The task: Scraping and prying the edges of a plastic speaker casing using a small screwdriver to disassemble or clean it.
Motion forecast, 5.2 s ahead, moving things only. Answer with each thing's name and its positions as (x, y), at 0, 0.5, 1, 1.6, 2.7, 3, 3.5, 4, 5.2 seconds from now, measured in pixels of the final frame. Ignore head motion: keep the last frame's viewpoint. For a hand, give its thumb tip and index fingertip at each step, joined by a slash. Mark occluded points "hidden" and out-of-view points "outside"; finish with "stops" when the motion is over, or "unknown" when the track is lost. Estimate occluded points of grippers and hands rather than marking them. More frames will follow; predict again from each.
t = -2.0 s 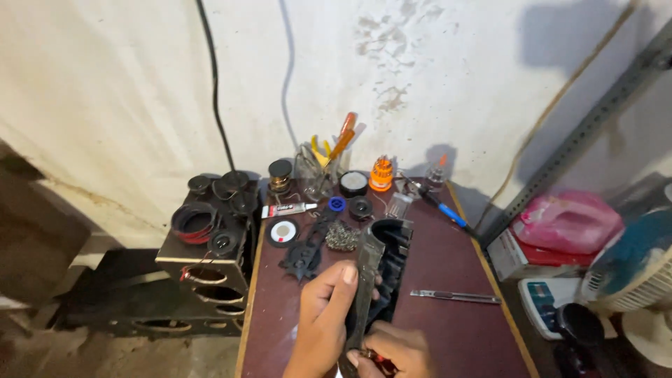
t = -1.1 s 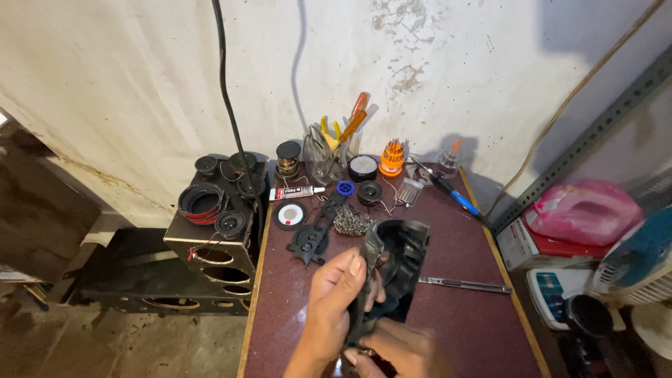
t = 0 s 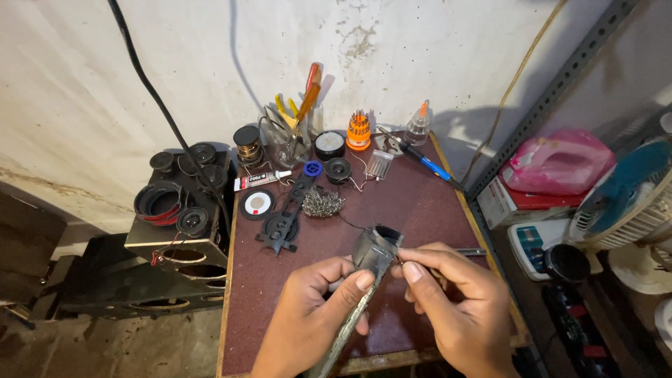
black plastic speaker casing: (355, 299) (356, 299) (356, 302) (357, 304) (328, 289) (304, 227) (242, 232) (251, 228) (253, 230)
small red-handled screwdriver: hidden hidden hidden hidden (441, 245) (426, 255) (385, 298) (376, 306) (383, 305)
left hand: (369, 276)/(365, 305) (374, 283)/(365, 319) (380, 285)/(362, 322) (378, 287)/(368, 317) (256, 238)/(322, 252) (330, 299)/(318, 230) (270, 280)/(284, 198) (274, 280)/(290, 197) (289, 288)/(301, 202)
right hand: (412, 270)/(395, 257) (409, 272)/(394, 257) (411, 269)/(403, 258) (415, 256)/(402, 238) (410, 244)/(421, 242) (403, 246)/(415, 248) (384, 287)/(358, 256) (355, 298)/(346, 283) (359, 292)/(354, 281)

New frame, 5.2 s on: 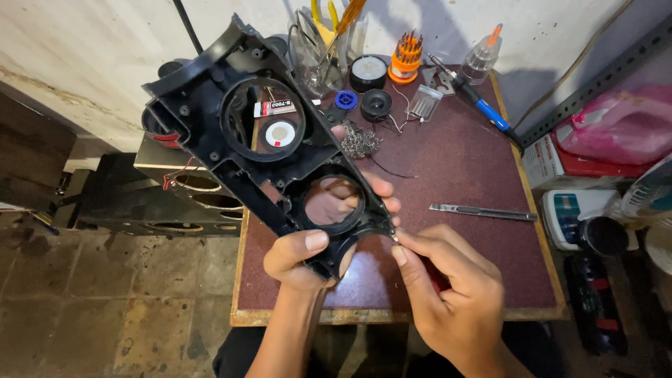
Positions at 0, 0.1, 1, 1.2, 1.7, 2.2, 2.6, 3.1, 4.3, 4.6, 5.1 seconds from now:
black plastic speaker casing: (281, 163) (282, 163) (285, 162) (285, 162) (286, 162) (287, 165) (282, 167) (275, 166) (280, 166) (293, 163) (308, 158)
small red-handled screwdriver: (428, 268) (428, 267) (433, 269) (434, 268) (438, 269) (433, 264) (434, 255) (442, 243) (440, 234) (440, 239) (434, 236)
left hand: (324, 238)/(340, 134) (325, 239)/(341, 135) (326, 238)/(342, 136) (329, 239)/(341, 133) (331, 241)/(342, 135) (336, 238)/(343, 135) (337, 238)/(335, 130) (330, 244)/(322, 128) (360, 255)/(387, 187) (380, 254)/(406, 194) (381, 249)/(401, 183)
right hand: (400, 249)/(395, 237) (401, 248)/(397, 237) (402, 250)/(395, 241) (403, 247)/(398, 237) (403, 252)/(397, 240) (406, 240)/(402, 231) (404, 237)/(401, 226) (410, 238)/(404, 231) (410, 232)/(409, 233) (411, 228)/(412, 231) (416, 225)/(416, 232)

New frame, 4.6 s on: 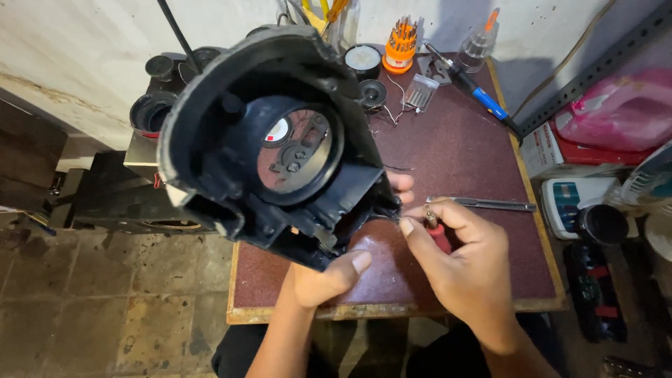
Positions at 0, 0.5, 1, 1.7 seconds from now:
black plastic speaker casing: (284, 158) (298, 152) (281, 144) (302, 145)
left hand: (374, 250)/(401, 187) (375, 245)/(395, 176) (356, 237)/(370, 168) (372, 238)/(391, 175)

